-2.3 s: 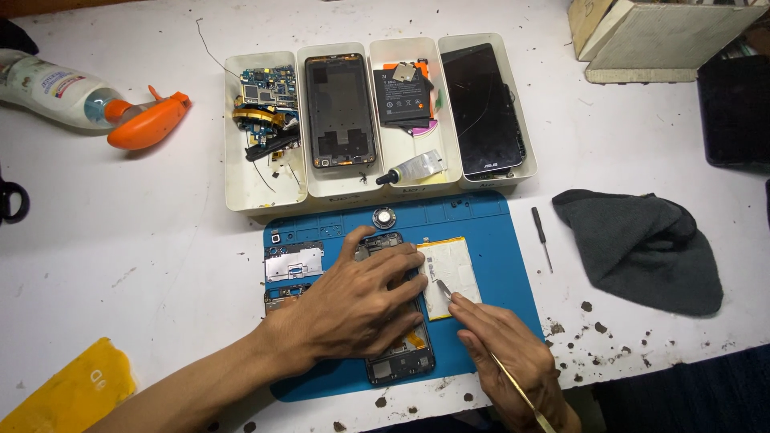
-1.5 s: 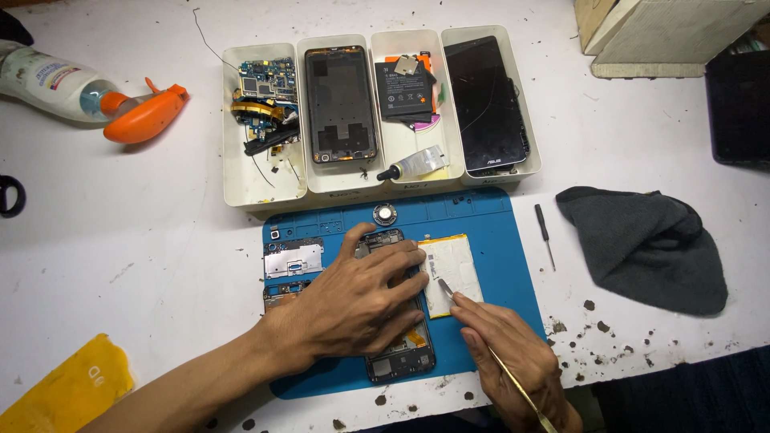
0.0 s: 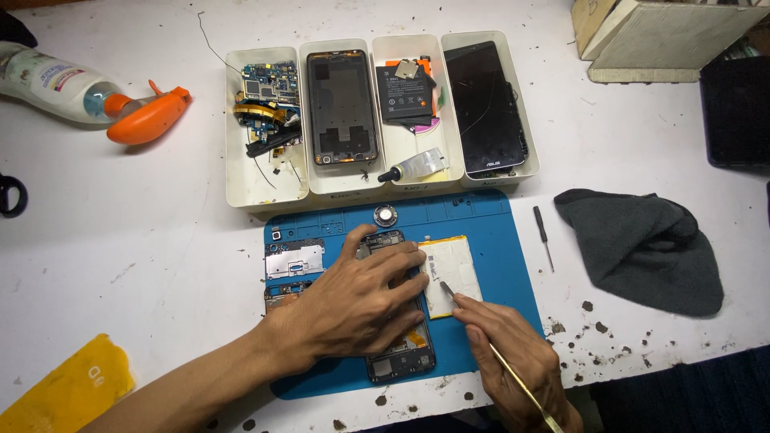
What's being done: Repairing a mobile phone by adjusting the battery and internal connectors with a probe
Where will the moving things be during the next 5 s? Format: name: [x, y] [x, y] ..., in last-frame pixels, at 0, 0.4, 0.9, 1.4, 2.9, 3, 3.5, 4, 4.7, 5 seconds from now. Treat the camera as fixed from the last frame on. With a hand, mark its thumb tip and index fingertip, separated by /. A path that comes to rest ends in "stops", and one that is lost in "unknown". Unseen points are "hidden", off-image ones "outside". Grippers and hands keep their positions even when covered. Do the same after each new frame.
right hand: [469, 332]/[455, 310] [464, 330]/[451, 304] [467, 329]/[452, 308] [463, 330]/[449, 303] [463, 327]/[453, 295] [467, 326]/[453, 299] [463, 326]/[452, 295] [468, 329]/[459, 293] [465, 330]/[455, 298] [458, 322]/[452, 289]

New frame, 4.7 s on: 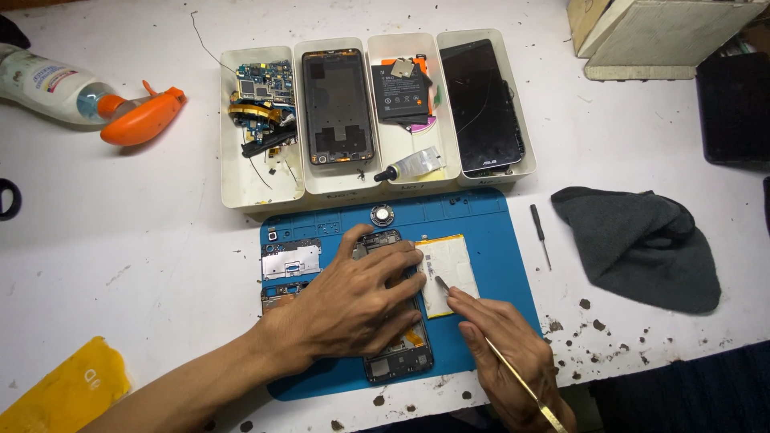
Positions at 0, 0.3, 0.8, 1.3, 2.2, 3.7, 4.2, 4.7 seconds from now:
metal spudger probe: [497, 351] [491, 349] [492, 351] [492, 350] [482, 346] [485, 347] [544, 351] [566, 346]
left hand: [421, 316]/[422, 284] [421, 316]/[420, 285] [420, 315]/[421, 283] [420, 316]/[421, 284] [421, 315]/[420, 284] [421, 318]/[423, 284] [425, 298]/[421, 272] [418, 327]/[417, 307]
right hand: [462, 330]/[452, 297] [455, 322]/[449, 288] [458, 331]/[449, 296] [459, 327]/[450, 291] [449, 325]/[443, 286] [448, 324]/[444, 285] [521, 336]/[489, 305] [560, 340]/[511, 334]

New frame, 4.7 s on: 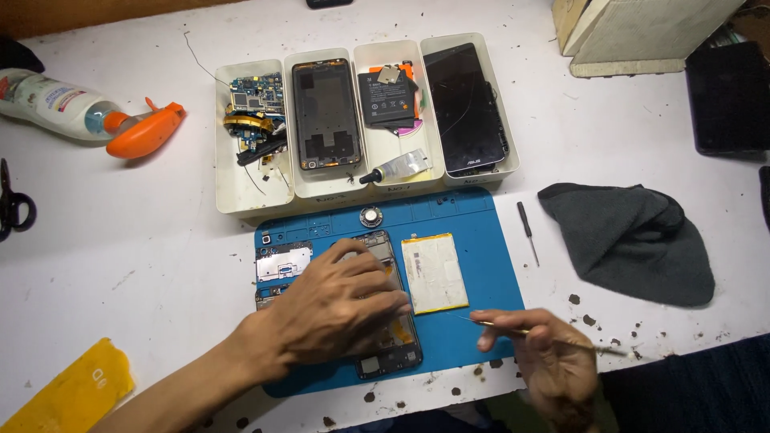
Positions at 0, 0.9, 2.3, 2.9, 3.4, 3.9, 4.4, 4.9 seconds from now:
metal spudger probe: [547, 337] [464, 183] [446, 187] [444, 187] [448, 186] [486, 171] [434, 234] [427, 233]
left hand: [403, 321]/[402, 302] [253, 333]/[291, 294] [420, 356]/[418, 311] [420, 357]/[415, 315] [419, 358]/[417, 312] stops
right hand: [540, 331]/[496, 327] [435, 226]/[427, 187] [427, 225]/[429, 218] [424, 230]/[426, 223] [427, 223]/[432, 217] [472, 220]/[462, 216] [423, 262]/[422, 230] [423, 270]/[419, 233]

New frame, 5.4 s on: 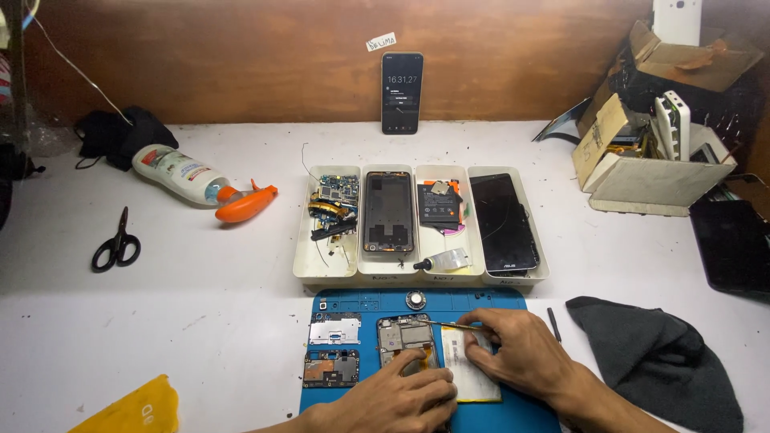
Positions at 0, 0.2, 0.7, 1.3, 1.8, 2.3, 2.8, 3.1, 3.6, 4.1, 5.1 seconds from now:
metal spudger probe: [460, 326] [483, 329] [493, 378] [558, 307] [538, 302] [535, 295] [510, 280] stops
left hand: [443, 423]/[456, 406] [442, 406]/[450, 398] [426, 395]/[451, 384] [454, 403]/[460, 392] [469, 393]/[457, 371] [466, 396]/[454, 370] [468, 388]/[451, 395] outside/[461, 388] outside/[460, 391] stops
right hand: [470, 340]/[460, 327] [480, 335]/[463, 329] [478, 385]/[457, 355] [525, 306]/[480, 336] [521, 281]/[479, 304] [490, 312]/[502, 303] [481, 310]/[477, 288] [474, 314]/[487, 294] stops

